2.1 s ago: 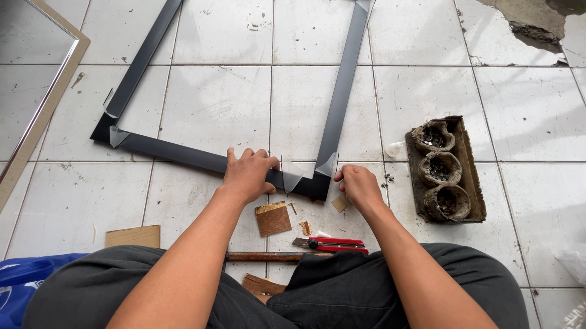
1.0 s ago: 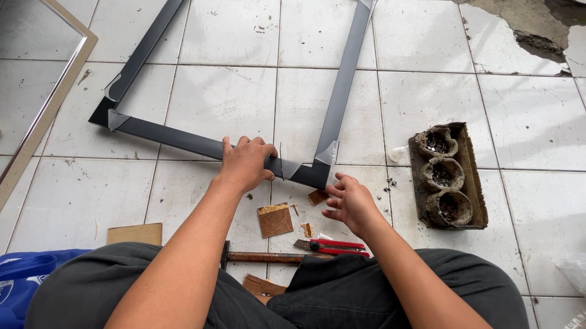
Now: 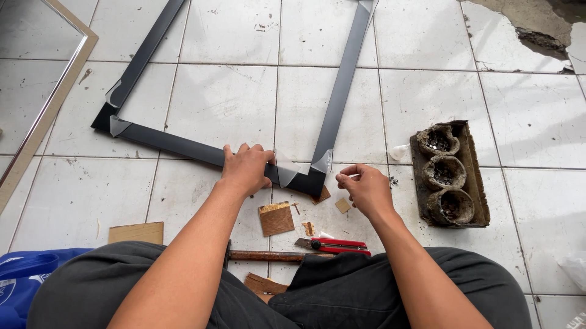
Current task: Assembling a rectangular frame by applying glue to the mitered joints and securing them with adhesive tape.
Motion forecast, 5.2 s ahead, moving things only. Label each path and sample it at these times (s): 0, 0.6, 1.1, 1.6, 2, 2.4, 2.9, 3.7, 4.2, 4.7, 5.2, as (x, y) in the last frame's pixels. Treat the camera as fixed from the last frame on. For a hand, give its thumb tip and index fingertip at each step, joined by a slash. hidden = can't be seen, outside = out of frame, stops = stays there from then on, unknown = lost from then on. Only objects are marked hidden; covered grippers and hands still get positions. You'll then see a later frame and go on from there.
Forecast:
black rectangular picture frame: (310, 184) (313, 185) (310, 185) (310, 184) (312, 183) (312, 183) (313, 184) (312, 182) (311, 184) (306, 181) (329, 185)
left hand: (267, 183)/(270, 164) (276, 138)/(273, 152) (280, 125)/(271, 153) (281, 126)/(272, 155) (278, 125)/(271, 155) (278, 125)/(271, 153) (278, 128)/(271, 155) (318, 190)/(292, 150) (284, 139)/(276, 145) (246, 171)/(260, 159) (268, 182)/(275, 165)
right hand: (341, 180)/(343, 177) (354, 161)/(353, 183) (321, 180)/(331, 204) (319, 184)/(337, 208) (336, 172)/(340, 197) (355, 165)/(353, 179) (341, 165)/(345, 194) (336, 179)/(345, 202) (349, 172)/(347, 181) (349, 173)/(345, 175) (355, 147)/(336, 156)

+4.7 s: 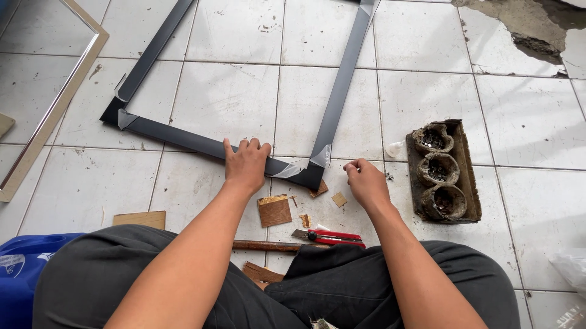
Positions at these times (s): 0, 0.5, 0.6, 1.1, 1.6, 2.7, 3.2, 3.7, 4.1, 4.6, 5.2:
black rectangular picture frame: (309, 177) (332, 181) (336, 184) (331, 187) (332, 191) (342, 190) (328, 168) (294, 147) (288, 152) (290, 149) (293, 150)
left hand: (251, 167)/(265, 156) (272, 177)/(279, 161) (275, 179)/(283, 163) (282, 188)/(253, 172) (265, 176)/(256, 172) (279, 160)/(276, 146) (268, 113)/(261, 83) (231, 72)/(243, 60) (224, 69)/(240, 40) (205, 68)/(232, 31) (197, 65)/(219, 35)
right hand: (351, 169)/(348, 171) (358, 142)/(339, 152) (360, 141)/(341, 147) (353, 149)/(341, 147) (356, 143)/(346, 130) (388, 136)/(389, 108) (388, 141)/(411, 92) (345, 171)/(362, 139) (319, 194)/(333, 168) (316, 197)/(326, 178) (420, 153)/(430, 130)

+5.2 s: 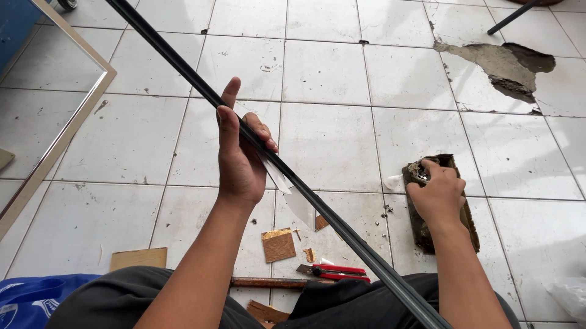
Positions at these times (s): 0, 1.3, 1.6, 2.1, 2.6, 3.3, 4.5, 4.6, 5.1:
black rectangular picture frame: (300, 186) (320, 185) (318, 187) (304, 208) (303, 213) (305, 210) (308, 208) (309, 208) (311, 203)
small white glue bottle: (394, 184) (362, 158) (373, 161) (364, 166) (364, 171) (365, 168) (369, 167) (370, 167) (373, 163)
left hand: (215, 108)/(234, 80) (181, 146)/(235, 124) (136, 170)/(200, 136) (96, 196)/(171, 152) (90, 203)/(167, 157) (98, 199)/(168, 158) (105, 195)/(174, 155) (107, 195)/(176, 155) (115, 186)/(184, 149)
right hand: (414, 186)/(422, 164) (360, 167)/(348, 157) (368, 166)/(355, 164) (358, 170)/(346, 167) (354, 175)/(347, 176) (354, 173)/(347, 174) (358, 169)/(352, 173) (356, 169)/(351, 173) (363, 161)/(353, 166)

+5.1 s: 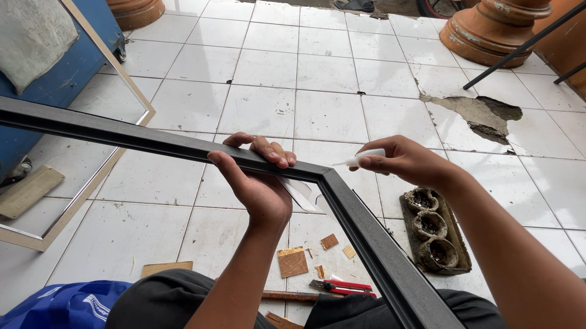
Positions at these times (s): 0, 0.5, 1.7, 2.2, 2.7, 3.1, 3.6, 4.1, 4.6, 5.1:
black rectangular picture frame: (327, 175) (326, 183) (323, 188) (314, 197) (309, 202) (311, 202) (316, 219) (320, 228) stops
small white glue bottle: (367, 157) (378, 211) hidden hidden (370, 211) stops
left hand: (205, 156)/(244, 138) (228, 144)/(263, 133) (249, 139)/(277, 136) (255, 135)/(277, 139) (262, 137)/(281, 141) (274, 135)/(286, 147) (271, 137)/(291, 155) (263, 168)/(280, 181) (261, 173)/(280, 186) (271, 175)/(280, 187)
right hand: (360, 160)/(353, 167) (372, 216)/(375, 206) (367, 189)/(345, 184) (346, 202)/(349, 202) (312, 231)/(314, 210) (343, 214)/(329, 206) (366, 181)/(349, 191) (345, 185)/(334, 196) (343, 189)/(332, 200) (339, 190)/(331, 201)

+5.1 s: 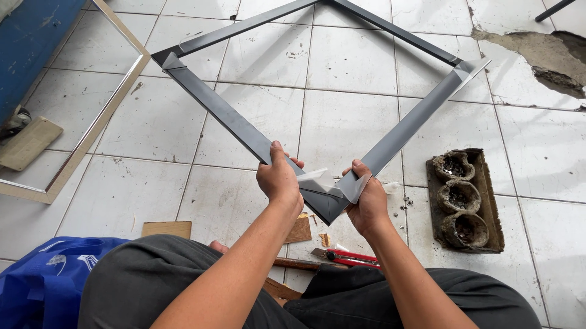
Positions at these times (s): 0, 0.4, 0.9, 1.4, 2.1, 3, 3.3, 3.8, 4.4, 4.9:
black rectangular picture frame: (328, 207) (333, 204) (331, 200) (336, 194) (308, 179) (317, 180) (311, 181) (315, 189) (327, 216) (325, 224)
left hand: (274, 141)/(285, 154) (282, 144)/(290, 153) (273, 143)/(279, 148) (279, 125)/(295, 131) (286, 92)/(291, 104) (279, 91)/(299, 67) (280, 88)/(300, 69) (285, 87)/(311, 68) (266, 89)/(315, 27) (255, 95)/(307, 22)
right hand: (357, 159)/(346, 173) (359, 161)/(352, 167) (360, 158)/(363, 148) (376, 151)/(384, 136) (344, 185)/(357, 181) (329, 228)/(336, 197) (420, 187)/(422, 165) (382, 177)/(380, 175) (388, 212)/(382, 199) (384, 225)/(376, 206)

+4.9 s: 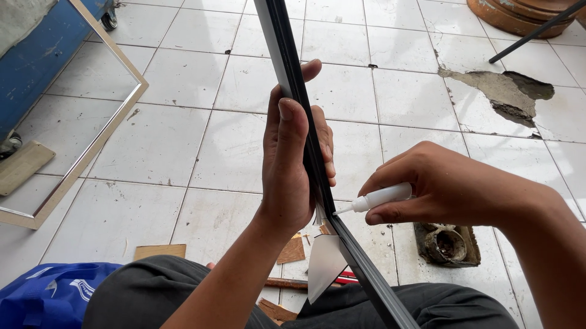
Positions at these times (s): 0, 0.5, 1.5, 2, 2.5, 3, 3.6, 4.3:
black rectangular picture frame: (331, 217) (330, 218) (326, 218) (324, 219) (321, 219) (317, 214) (307, 205) (317, 206)
small white glue bottle: (382, 197) (380, 197) (379, 193) (377, 193) (383, 190) (367, 209) (358, 212) hidden
left hand: (283, 112)/(315, 62) (275, 113)/(312, 61) (262, 115)/(306, 56) (263, 114)/(306, 59) (272, 115)/(311, 65) (267, 113)/(305, 67) (257, 108)/(294, 69) (278, 109)/(309, 74)
right hand: (374, 228)/(366, 213) (371, 225)/(366, 216) (367, 219)/(374, 215) (365, 219)/(375, 215) (378, 202)/(365, 208) (361, 215)/(361, 207) (383, 214)/(390, 192) (381, 286)/(354, 257)

